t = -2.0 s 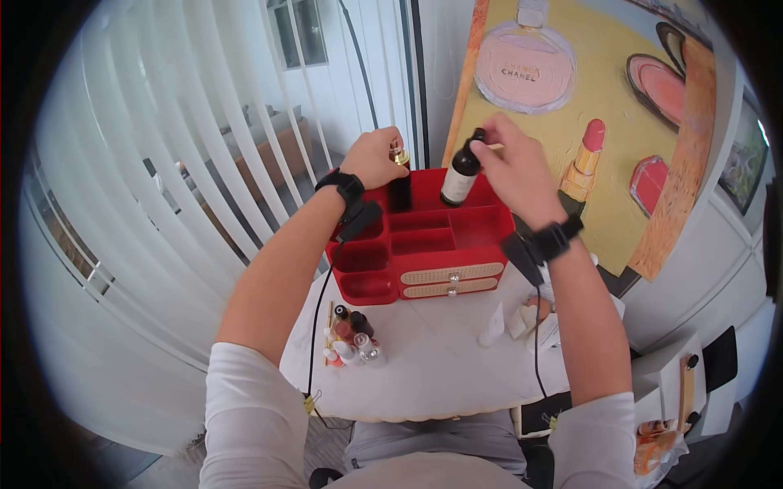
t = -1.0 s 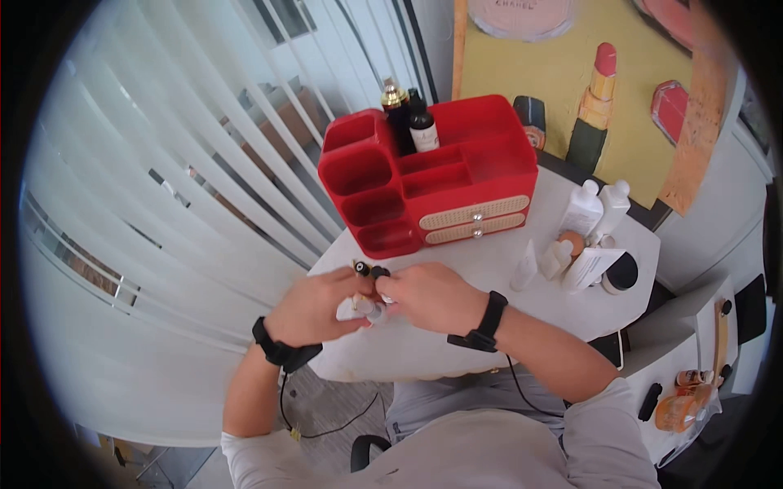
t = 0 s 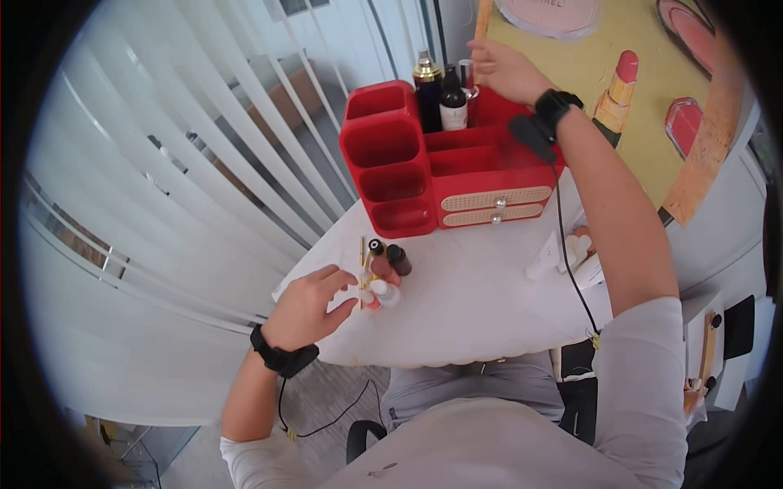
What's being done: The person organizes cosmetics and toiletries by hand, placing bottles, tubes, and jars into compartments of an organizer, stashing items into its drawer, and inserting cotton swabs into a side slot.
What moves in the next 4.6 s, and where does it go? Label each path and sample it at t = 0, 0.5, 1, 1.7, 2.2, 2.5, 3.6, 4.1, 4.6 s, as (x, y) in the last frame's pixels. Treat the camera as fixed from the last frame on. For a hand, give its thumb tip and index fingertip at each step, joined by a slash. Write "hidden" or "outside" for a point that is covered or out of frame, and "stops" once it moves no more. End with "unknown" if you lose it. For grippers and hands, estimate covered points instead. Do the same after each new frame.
small white pump bottle: (385, 292) (384, 294) (385, 319) (438, 135) (435, 124) stops
coral bottle with brown cap: (383, 269) (387, 275) (391, 281) (487, 127) (459, 128) stops
amber oil bottle with black cap: (376, 249) (376, 249) (376, 249) (376, 249) (376, 249) (376, 249) (482, 133) (482, 120) (482, 120)
brown bottle with black cap: (399, 259) (399, 259) (399, 259) (399, 259) (399, 259) (394, 257) (504, 160) (439, 152) (439, 156)
small yellow bottle with white cap: (367, 282) (367, 282) (367, 282) (367, 282) (367, 282) (367, 282) (367, 282) (367, 282) (397, 277)
left hand: (353, 306)/(352, 289) (376, 308)/(381, 284) (383, 327)/(396, 309) (433, 134)/(435, 121) (373, 213)/(370, 197) (368, 269)/(372, 236) (466, 134)/(476, 118) (361, 298)/(350, 279) (377, 303)/(379, 297)
right hand: (479, 70)/(469, 55) (395, 284)/(382, 274) (398, 285)/(389, 275) (498, 121)/(507, 95) (462, 141)/(472, 125) (394, 268)/(398, 243) (505, 171)/(512, 144) (440, 170)/(442, 140) (404, 277)/(404, 273)

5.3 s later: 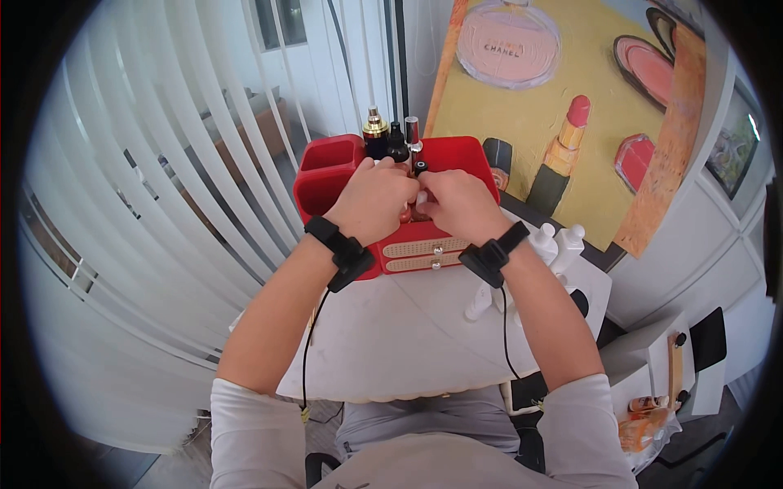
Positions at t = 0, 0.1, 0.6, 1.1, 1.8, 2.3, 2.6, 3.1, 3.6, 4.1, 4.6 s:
large white tube: (537, 303) (537, 303) (537, 303) (537, 303) (537, 303) (542, 311) (539, 154) (434, 142) stops
small white tube: (478, 303) (478, 303) (478, 303) (478, 303) (478, 303) (478, 303) (460, 296) (423, 303) (424, 305) (453, 282) (463, 145)
left hand: (395, 207)/(404, 201) (396, 212)/(407, 203) (435, 316)/(446, 289) (437, 245)/(434, 223) (442, 296)/(455, 265) (483, 315)/(496, 260) (459, 315)/(478, 266) (421, 325)/(435, 270) (418, 333)/(424, 270) (460, 295)/(457, 270) (451, 266)/(458, 230)
right hand: (426, 203)/(424, 194) (425, 204)/(421, 193) (541, 256)/(534, 238) (527, 286)/(525, 269) (560, 266)/(563, 251) (556, 305)/(558, 293) (565, 143)/(567, 131) (441, 124)/(439, 124) (445, 136)/(441, 121) (469, 283)/(462, 266) (469, 123)/(472, 117)

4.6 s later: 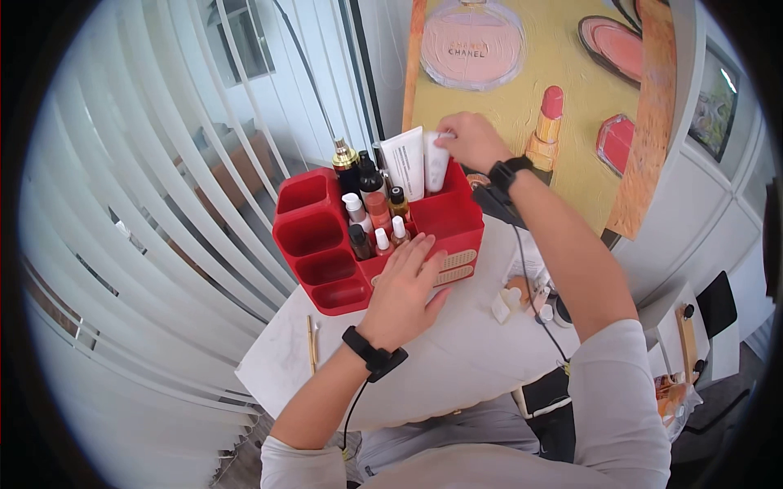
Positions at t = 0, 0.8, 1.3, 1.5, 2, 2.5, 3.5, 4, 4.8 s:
frosted bottle of cream liquid: (505, 303) (505, 303) (505, 303) (505, 303) (505, 302) (464, 310) (464, 318) (461, 321) (443, 277)
left hand: (441, 290)/(442, 254) (438, 297)/(438, 279) (434, 297)/(435, 282) (433, 295)/(436, 280) (511, 317)/(509, 276) (475, 321)/(467, 300) (468, 330)/(460, 309) (465, 342)/(458, 318) (450, 308)/(442, 270)
right hand: (440, 138)/(442, 131) (427, 178)/(424, 173) (427, 177)/(426, 177) (460, 179)/(457, 168) (536, 260)/(529, 211) (566, 249)/(562, 210) (503, 317)/(496, 297) (473, 330)/(465, 311) (448, 271)/(466, 255)

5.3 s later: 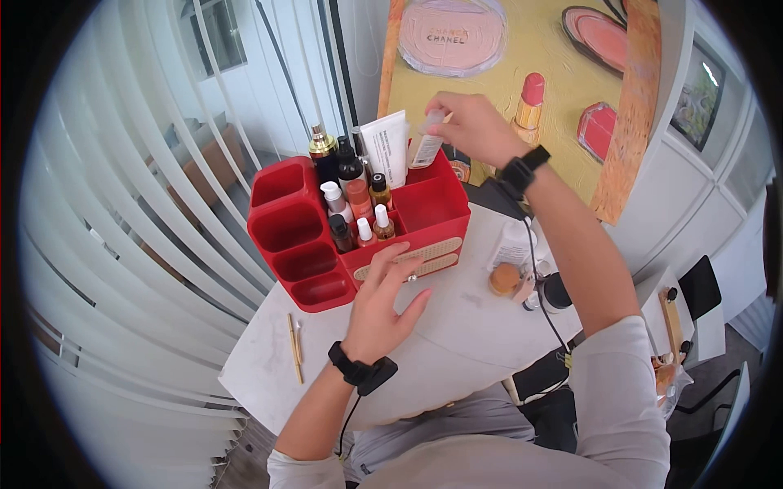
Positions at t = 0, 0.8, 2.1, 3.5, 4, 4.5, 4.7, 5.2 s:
slim pink foundation bottle: (525, 289) (525, 289) (434, 163) stops
small jar with silver lid: (544, 270) (544, 270) hidden (545, 266) (437, 171) (414, 173) stops
left hand: (424, 295)/(418, 257) (422, 319)/(424, 302) (404, 346)/(406, 332) (458, 336)/(458, 323) (435, 346)/(436, 330) (427, 349)/(428, 334) (427, 350)/(427, 336) (446, 344)/(448, 329)
right hand: (431, 128)/(433, 114) (503, 208)/(503, 193) (437, 153)/(433, 148) (540, 275)/(549, 265) (443, 183)/(453, 164) (421, 172)/(419, 169) (429, 169)/(419, 167) (537, 314)/(534, 297)

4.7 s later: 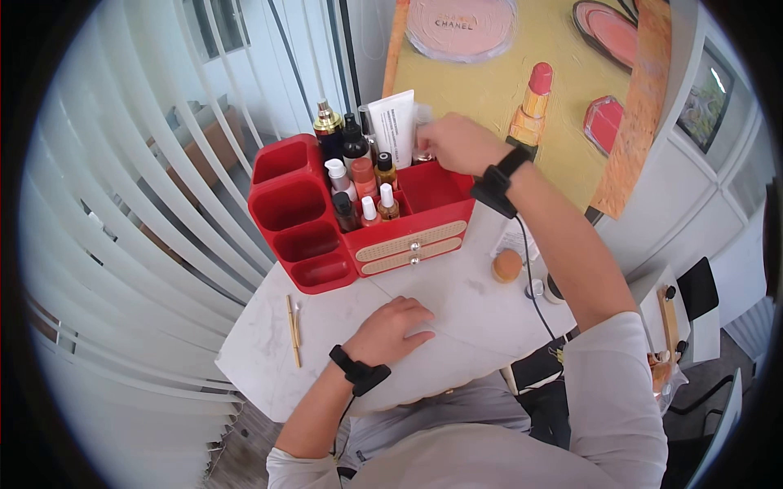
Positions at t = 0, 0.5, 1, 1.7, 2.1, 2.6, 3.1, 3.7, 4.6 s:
orange jar: (507, 265) (507, 265) (508, 266) (463, 205) (448, 170) (445, 174) (445, 174) (445, 174) hidden
small blue jar with white lid: (533, 289) (533, 289) (533, 289) (529, 291) (524, 297) (496, 255) (414, 196) (413, 184) hidden
wide white bottle with printed text: (519, 229) (519, 229) (519, 229) (519, 229) (519, 229) (519, 229) (519, 229) (519, 229) (474, 186)
small clear vial with white cap: (532, 256) (532, 256) (532, 256) (532, 256) (532, 256) (532, 256) (532, 256) (532, 256) (521, 278)
left hand: (429, 335)/(428, 320) (448, 329)/(450, 314) (500, 287)/(502, 261) (482, 228)/(466, 188) (455, 185)/(439, 154) (452, 224)/(444, 186) (438, 333)/(436, 317) (449, 320)/(445, 305) (470, 195)/(458, 145)
right hand: (436, 151)/(426, 149) (539, 302)/(536, 285) (559, 303)/(563, 265) (541, 291)/(533, 287) (533, 299)/(525, 292) (504, 269)/(504, 244) (418, 197)/(416, 186) (544, 254)/(549, 240) (529, 275)/(529, 266)

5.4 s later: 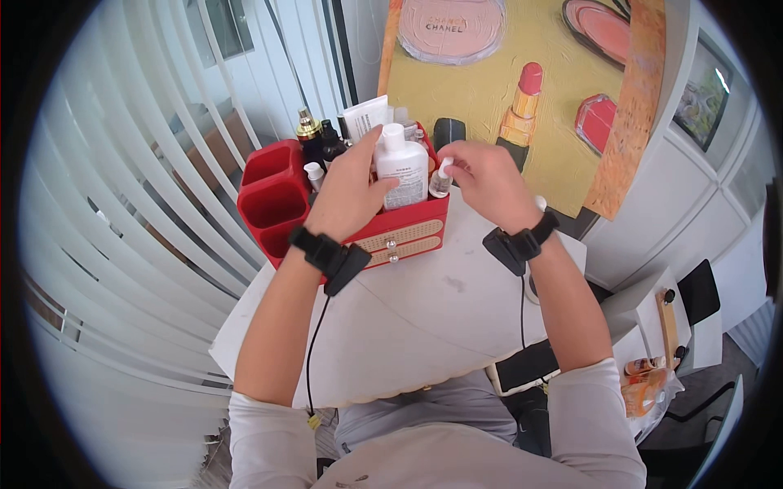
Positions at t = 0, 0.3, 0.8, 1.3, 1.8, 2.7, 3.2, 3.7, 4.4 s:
white bottle with green label: (527, 218) (527, 218) (527, 218) (516, 232) (391, 273) (377, 267) hidden hidden hidden
round jar with black lid: (548, 280) (548, 280) (548, 280) (548, 280) (548, 280) (548, 280) (541, 281) (490, 293) (408, 276)
upper red drawer with woven front: (391, 237) (391, 237) (391, 237) (392, 274) (395, 293) (394, 277) (390, 238) stops
lower red drawer with woven front: (393, 252) (393, 252) (393, 252) (393, 252) (393, 252) (393, 252) (393, 252) (388, 256) (376, 293)
left hand: (395, 187)/(384, 149) (386, 241)/(382, 209) (391, 272)/(396, 236) (397, 340)/(414, 315) (407, 348)/(423, 323) (398, 335)/(409, 304) (394, 267)/(396, 237) (391, 282)/(397, 250) (408, 348)/(419, 313)
right hand: (452, 166)/(445, 152) (445, 186)/(436, 171) (523, 226)/(542, 192) (530, 254)/(529, 216) (417, 289)/(418, 244) (447, 260)/(447, 237) (535, 305)/(544, 261) (486, 314)/(490, 270) (409, 297)/(417, 270)

